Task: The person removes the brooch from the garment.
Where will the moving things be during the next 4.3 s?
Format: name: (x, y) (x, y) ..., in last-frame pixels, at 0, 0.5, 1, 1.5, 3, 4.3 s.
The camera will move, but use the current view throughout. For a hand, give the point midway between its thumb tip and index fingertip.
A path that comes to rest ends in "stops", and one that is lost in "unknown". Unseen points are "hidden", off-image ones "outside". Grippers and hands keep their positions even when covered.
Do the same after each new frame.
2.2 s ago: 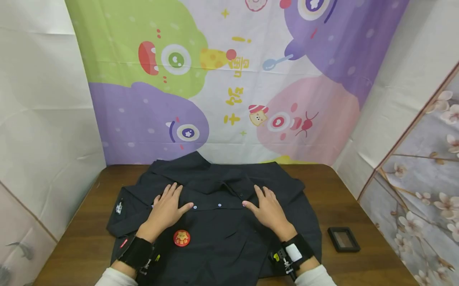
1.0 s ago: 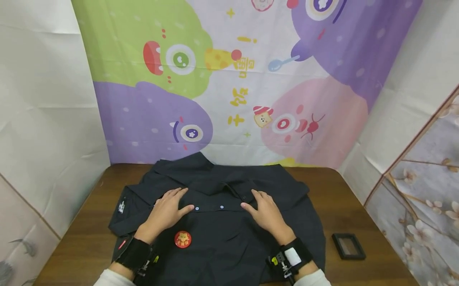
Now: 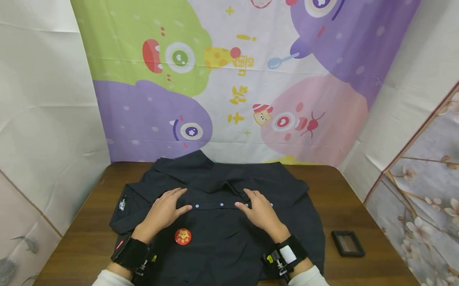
right hand: (238, 193) (236, 194) (235, 194) (233, 195) (226, 198) (219, 200)

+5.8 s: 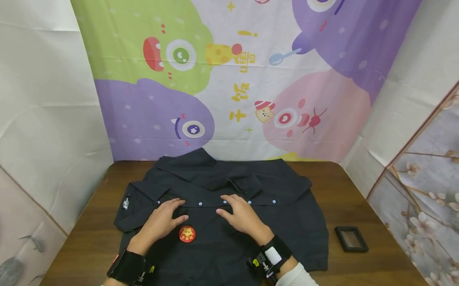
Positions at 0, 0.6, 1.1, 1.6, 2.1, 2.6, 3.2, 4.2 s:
right hand: (218, 200) (216, 202) (213, 204) (210, 206) (208, 209) (207, 209) (204, 211) (202, 213)

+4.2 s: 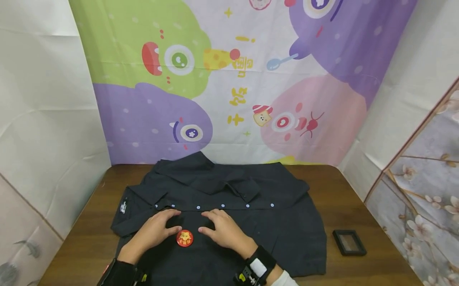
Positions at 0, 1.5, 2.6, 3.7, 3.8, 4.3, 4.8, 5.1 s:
left hand: (182, 217) (182, 225) (181, 226) (182, 227) (182, 227) (182, 229) stops
right hand: (200, 217) (197, 223) (194, 224) (192, 226) (192, 227) (190, 229) (188, 232) (187, 232)

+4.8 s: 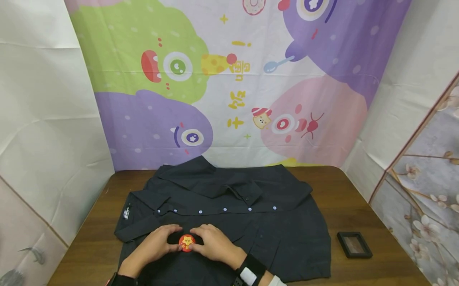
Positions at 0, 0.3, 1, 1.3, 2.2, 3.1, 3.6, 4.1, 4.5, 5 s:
right hand: (190, 235) (188, 235) (185, 238) (184, 240) (183, 241) (184, 240) (183, 240) (182, 242) (183, 242) (185, 240)

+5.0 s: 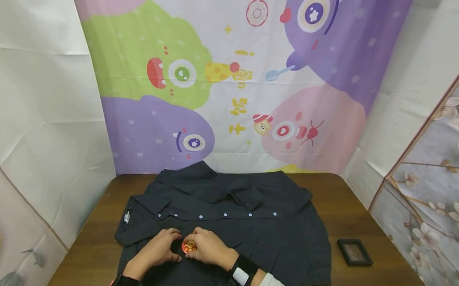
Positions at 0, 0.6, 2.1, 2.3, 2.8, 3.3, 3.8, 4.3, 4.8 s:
round red and gold brooch: (189, 246) (192, 244) (194, 242) (194, 242) (192, 240) (192, 238) stops
left hand: (182, 244) (182, 244) (185, 237) (185, 236) (186, 235) stops
right hand: (185, 244) (187, 243) (190, 240) (190, 240) (188, 239) (188, 237) (189, 235) stops

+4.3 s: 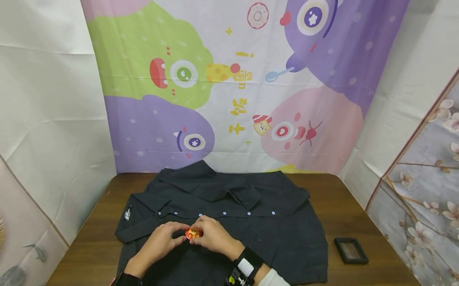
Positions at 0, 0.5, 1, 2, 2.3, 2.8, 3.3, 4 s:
right hand: (190, 232) (190, 230) (191, 230) (189, 226) (190, 227) (191, 226) (191, 225) (192, 222)

